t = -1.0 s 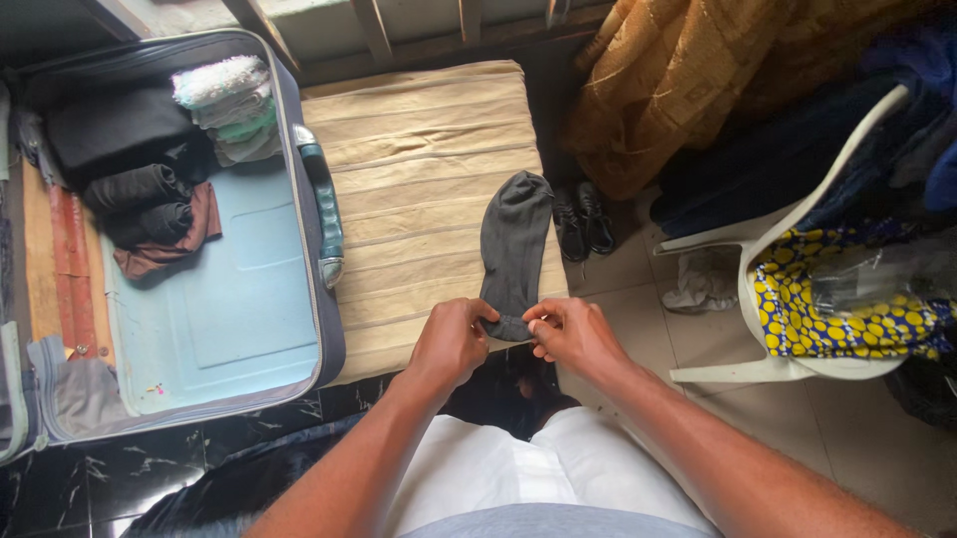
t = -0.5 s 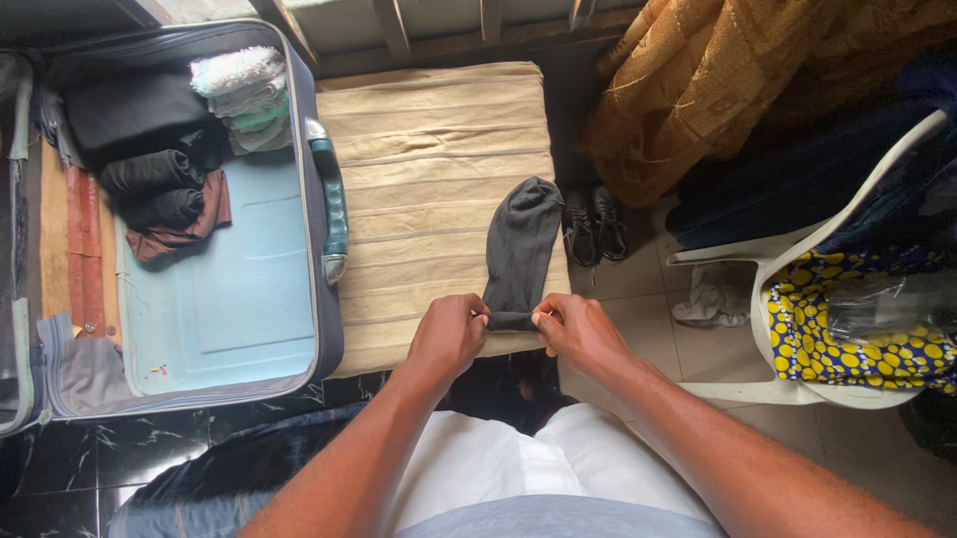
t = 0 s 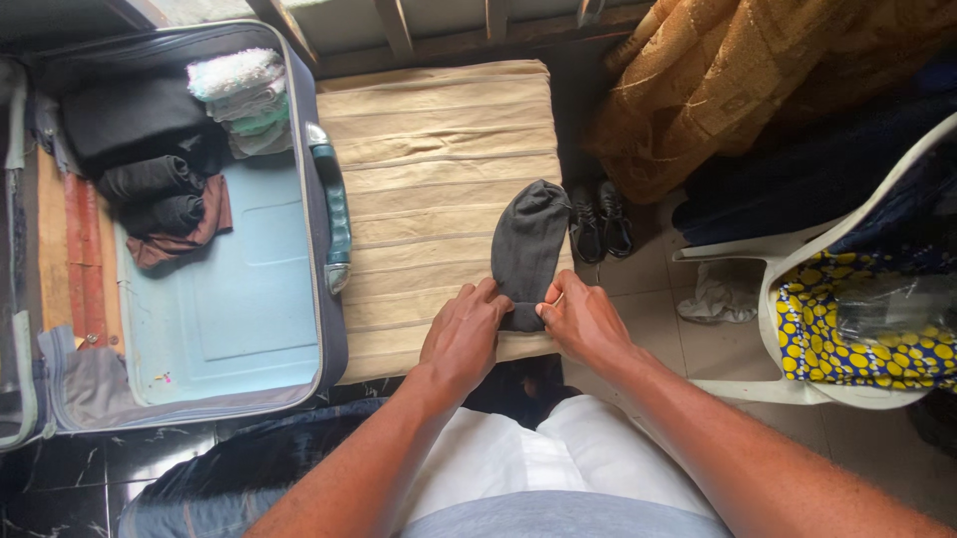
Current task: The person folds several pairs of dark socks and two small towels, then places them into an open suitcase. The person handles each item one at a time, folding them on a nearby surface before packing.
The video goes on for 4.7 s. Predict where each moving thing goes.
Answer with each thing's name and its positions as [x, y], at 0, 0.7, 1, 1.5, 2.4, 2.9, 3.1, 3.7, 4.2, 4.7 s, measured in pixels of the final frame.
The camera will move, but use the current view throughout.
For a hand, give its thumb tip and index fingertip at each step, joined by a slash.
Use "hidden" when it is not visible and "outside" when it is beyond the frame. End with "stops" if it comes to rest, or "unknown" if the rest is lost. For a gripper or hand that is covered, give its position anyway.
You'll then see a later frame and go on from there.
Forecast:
dark gray pair of socks: [528, 254] [517, 249] [510, 250] [511, 253] [513, 254] [510, 252] [508, 252] [504, 259] [500, 262] [498, 271]
left hand: [485, 326]/[510, 307] [489, 328]/[493, 303] [484, 311]/[484, 303] [476, 317]/[490, 292] [476, 303]/[484, 277] [478, 294]/[482, 278] [483, 293]/[478, 283] [472, 296]/[487, 269] [469, 281]/[475, 272] [472, 296]/[486, 274]
right hand: [538, 306]/[552, 306] [528, 318]/[527, 303] [514, 312]/[521, 301] [517, 309]/[530, 295] [516, 294]/[522, 285] [508, 311]/[514, 283] [512, 299]/[516, 281] [510, 284]/[519, 276] [516, 291]/[516, 275] [514, 283]/[514, 278]

